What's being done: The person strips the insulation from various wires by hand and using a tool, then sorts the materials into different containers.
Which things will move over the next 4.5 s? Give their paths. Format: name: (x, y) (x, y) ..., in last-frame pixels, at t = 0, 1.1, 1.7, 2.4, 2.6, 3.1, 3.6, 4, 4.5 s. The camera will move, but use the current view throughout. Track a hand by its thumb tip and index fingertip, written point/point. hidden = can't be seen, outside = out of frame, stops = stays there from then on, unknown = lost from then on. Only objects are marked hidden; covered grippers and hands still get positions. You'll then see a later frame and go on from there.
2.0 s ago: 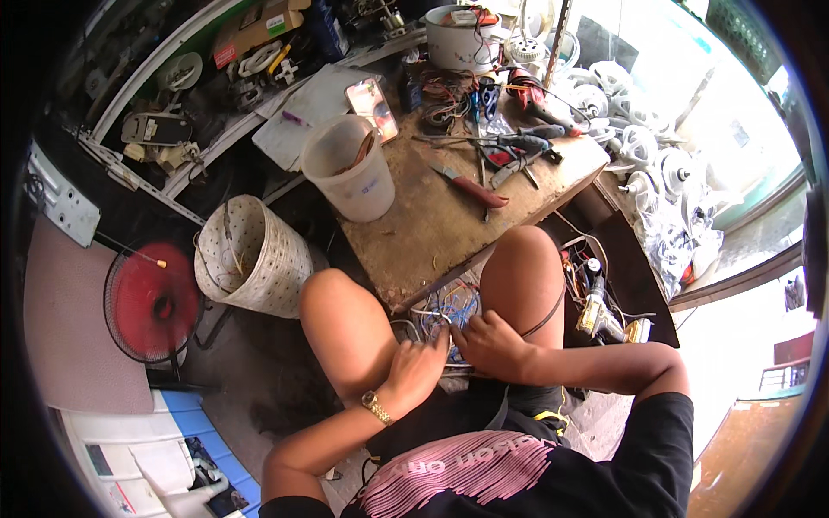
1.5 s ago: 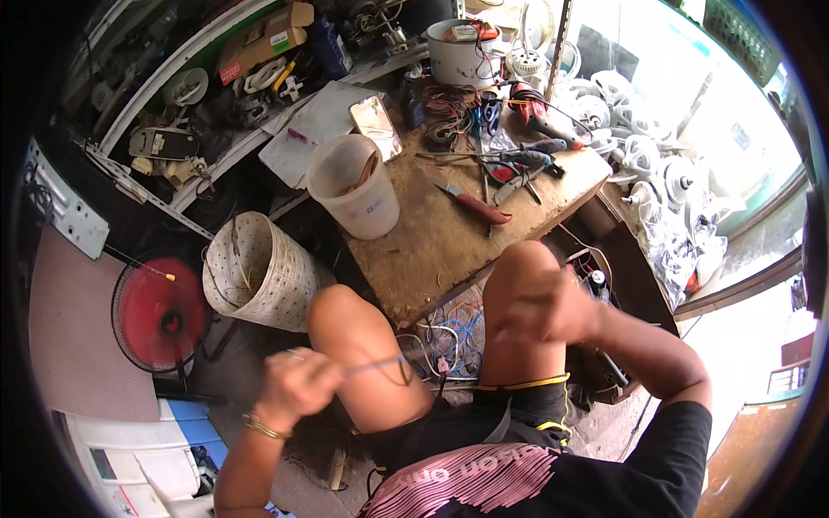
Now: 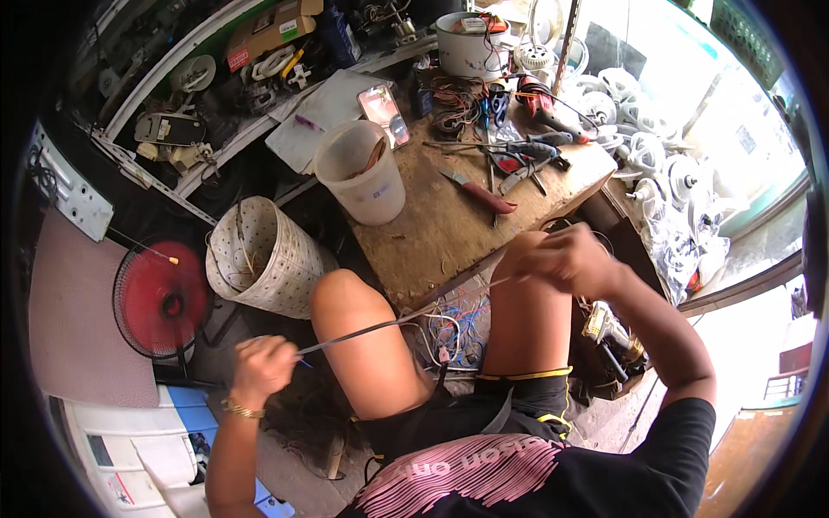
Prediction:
gray cable sheath: (356, 334) (291, 381) (252, 333) (165, 393) (212, 499) (262, 472) stops
blue insulated wire: (308, 359) hidden (284, 408) (144, 386) (201, 365) (284, 314) (321, 291) (345, 313) (324, 296)
brown insulated wire: (453, 298) hidden (354, 349) (343, 412) (281, 411) (314, 391) (354, 386) (327, 370) (335, 362)
left hand: (301, 355)/(290, 353) (385, 283)/(410, 259) (193, 366)/(200, 370) (115, 356)/(123, 350) (132, 306)/(139, 290) (254, 286)/(253, 251) (347, 310)/(346, 300) (313, 304)/(331, 309) (307, 303)/(305, 252)
right hand: (531, 278)/(529, 273) (477, 251)/(476, 256) (503, 207)/(495, 212) (569, 102)/(554, 134) (374, 226)/(400, 281) (319, 340)/(333, 318) (347, 316)/(350, 314) (353, 311)/(354, 315) (319, 315)/(312, 293)

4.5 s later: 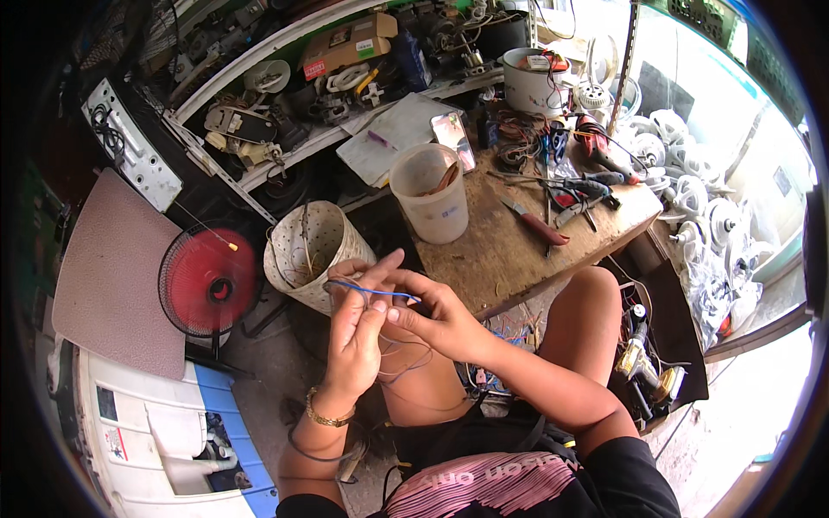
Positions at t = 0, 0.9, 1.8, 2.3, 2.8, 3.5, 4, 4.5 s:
gray cable sheath: (301, 451) (359, 341) (247, 429) (248, 277) (370, 178) hidden hidden hidden
blue insulated wire: (395, 295) (485, 301) (674, 319) (570, 358) (574, 305) (600, 137) (559, 175) (562, 236)
brown insulated wire: (395, 356) (528, 291) (582, 337) (621, 274) (602, 250) (628, 258) (596, 276) (543, 326)
left hand: (380, 298)/(383, 254) (260, 357)/(264, 360) (165, 431)/(164, 436) (237, 274)/(257, 244) outside (557, 321)/(549, 326) (629, 384)/(619, 391) (528, 313)/(528, 312)
right hand: (387, 311)/(382, 292) (616, 247)/(621, 245) (768, 213)/(767, 209) (688, 178)/(665, 150) unknown

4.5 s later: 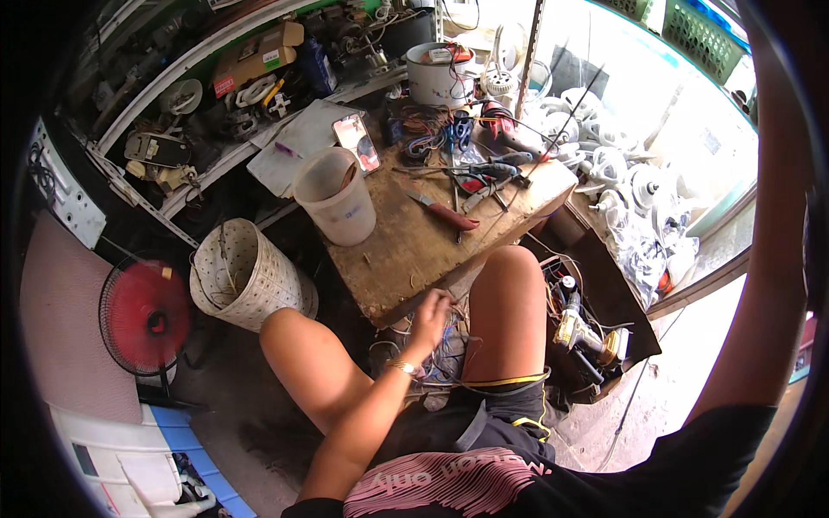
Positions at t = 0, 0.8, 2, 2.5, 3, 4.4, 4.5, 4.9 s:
blue insulated wire: (463, 208) (476, 310) hidden (455, 88) (401, 122) (420, 209) (421, 216) (418, 221)
brown insulated wire: (461, 311) (455, 286) hidden (471, 47) (402, 173) (392, 220) (389, 249) (371, 247)
left hand: (450, 301)/(450, 300) (453, 302)/(450, 307) (437, 332)/(435, 306) (437, 317)/(439, 283) (392, 222)/(369, 196) (263, 459)/(252, 447) (268, 365)/(261, 351) (353, 260)/(361, 265)
right hand: (625, 43)/(623, 38) (464, 297)/(473, 300) outside outside (414, 168)/(414, 162) (383, 205)/(388, 198) (378, 231)/(383, 225) (413, 230)/(411, 233)

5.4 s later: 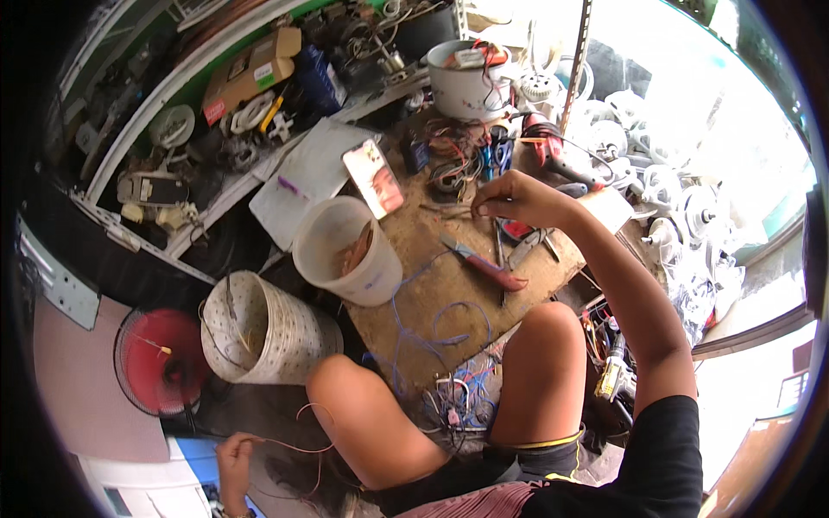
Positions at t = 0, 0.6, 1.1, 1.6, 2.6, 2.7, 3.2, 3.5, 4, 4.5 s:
blue insulated wire: (421, 324) (417, 291) (484, 170) stops
brown insulated wire: (301, 440) (287, 406) (305, 391) (354, 427) (452, 349) (453, 348) (434, 346) (441, 343) (405, 348) (364, 344)
left hand: (245, 439)/(254, 439) (281, 428)/(300, 424) (309, 419)/(328, 419) (287, 409)/(294, 409) (423, 430)/(430, 425) (426, 431)/(433, 423) (416, 399)/(422, 393) (424, 388)/(429, 390) (413, 394)/(416, 395) (409, 387)/(412, 389)
right hand: (481, 215)/(475, 219) (445, 261)/(442, 252) (402, 334)/(384, 318) (481, 395)/(469, 407) (483, 271)/(480, 273) (483, 270)/(479, 272) (464, 276)/(464, 275) (454, 281)/(452, 273) (402, 175)/(400, 172) (396, 173)/(390, 170)

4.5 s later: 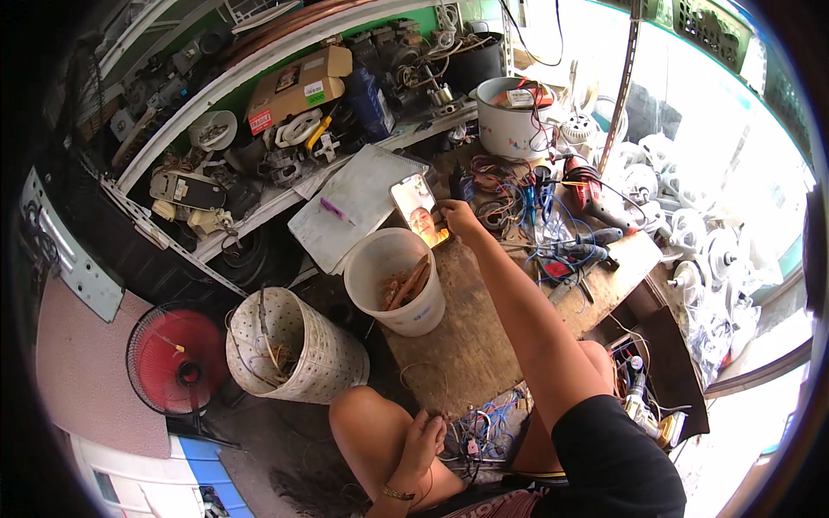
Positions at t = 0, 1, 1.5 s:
smartphone with lit screen: (421, 211) (433, 201) (480, 203)
translucent plastic tub of copper wire: (395, 281) (393, 270) (388, 247)
left hand: (438, 418)/(441, 420) (413, 316)/(381, 305) (392, 299)/(376, 296)
right hand: (434, 209)/(429, 205) (450, 195)/(444, 190) (500, 204)/(493, 198)

